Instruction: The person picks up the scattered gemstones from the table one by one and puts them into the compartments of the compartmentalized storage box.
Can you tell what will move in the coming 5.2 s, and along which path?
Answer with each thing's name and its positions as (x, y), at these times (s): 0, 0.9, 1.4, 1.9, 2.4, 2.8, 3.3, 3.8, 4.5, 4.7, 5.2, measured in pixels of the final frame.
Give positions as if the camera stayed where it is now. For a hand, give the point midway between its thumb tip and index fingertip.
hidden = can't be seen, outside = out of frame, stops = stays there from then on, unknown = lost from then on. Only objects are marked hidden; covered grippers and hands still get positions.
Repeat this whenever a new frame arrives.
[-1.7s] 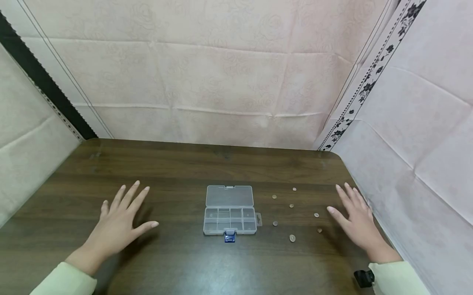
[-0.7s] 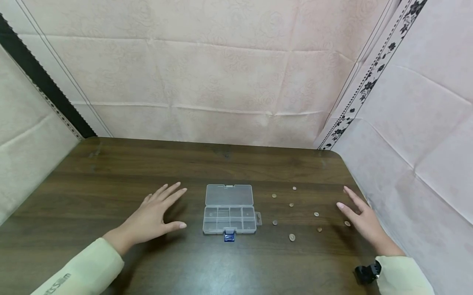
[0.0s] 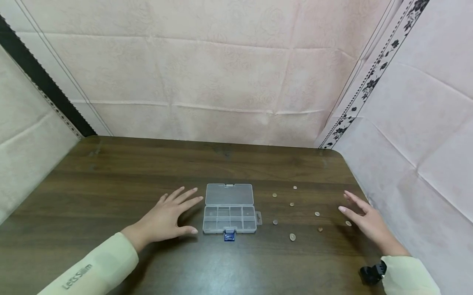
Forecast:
right hand: (341, 198) (341, 212) (342, 219) (342, 223) (343, 224) (341, 218) (327, 207) (304, 202) (270, 203) (263, 204) (251, 208)

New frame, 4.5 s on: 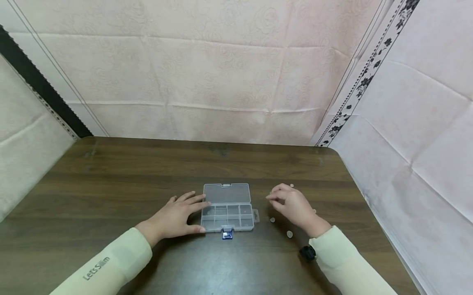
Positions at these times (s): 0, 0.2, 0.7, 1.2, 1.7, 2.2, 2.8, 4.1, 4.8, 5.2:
right hand: (267, 201) (260, 202) (248, 206) (244, 209) (240, 208) (242, 204) (265, 204) (302, 202) (309, 205) (310, 209)

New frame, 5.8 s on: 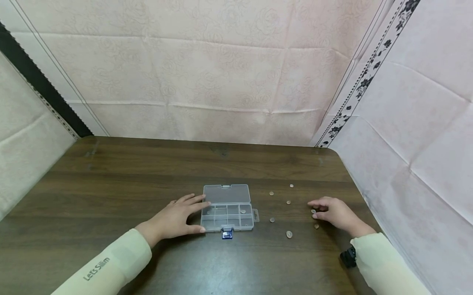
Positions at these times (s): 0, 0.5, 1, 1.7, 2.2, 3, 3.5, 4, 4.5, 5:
right hand: (308, 211) (308, 211) (308, 211) (302, 201) (292, 199) (266, 199) (249, 203) (237, 206) (232, 209) (226, 205)

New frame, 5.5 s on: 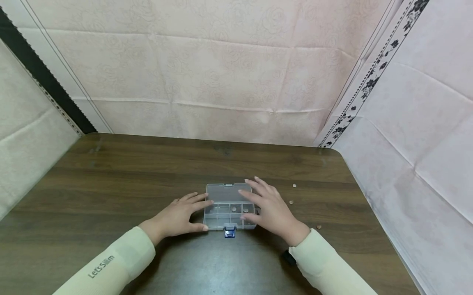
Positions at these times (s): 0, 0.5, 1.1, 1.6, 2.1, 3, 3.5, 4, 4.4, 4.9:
right hand: (239, 205) (256, 207) (280, 205) (296, 205) (307, 208) (312, 216) (312, 221) (313, 225) stops

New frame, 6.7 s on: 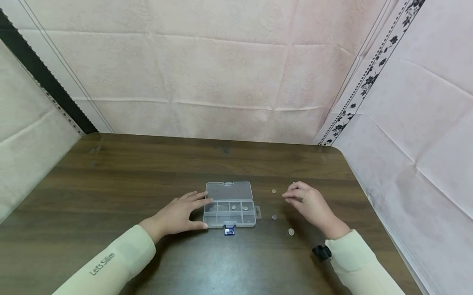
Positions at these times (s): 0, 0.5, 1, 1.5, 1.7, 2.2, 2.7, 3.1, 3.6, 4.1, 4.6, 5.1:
right hand: (284, 199) (269, 196) (252, 196) (237, 198) (232, 201) (223, 204) (219, 207) (219, 209) (214, 201) (215, 201) (224, 199) (242, 192)

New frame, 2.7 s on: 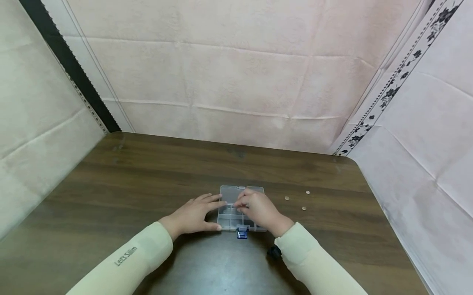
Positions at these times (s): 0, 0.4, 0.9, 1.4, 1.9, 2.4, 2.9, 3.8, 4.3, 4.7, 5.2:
right hand: (234, 210) (233, 211) (229, 204) (231, 203) (240, 202) (258, 197) (272, 198) (296, 211) (297, 219) (299, 224) (301, 231)

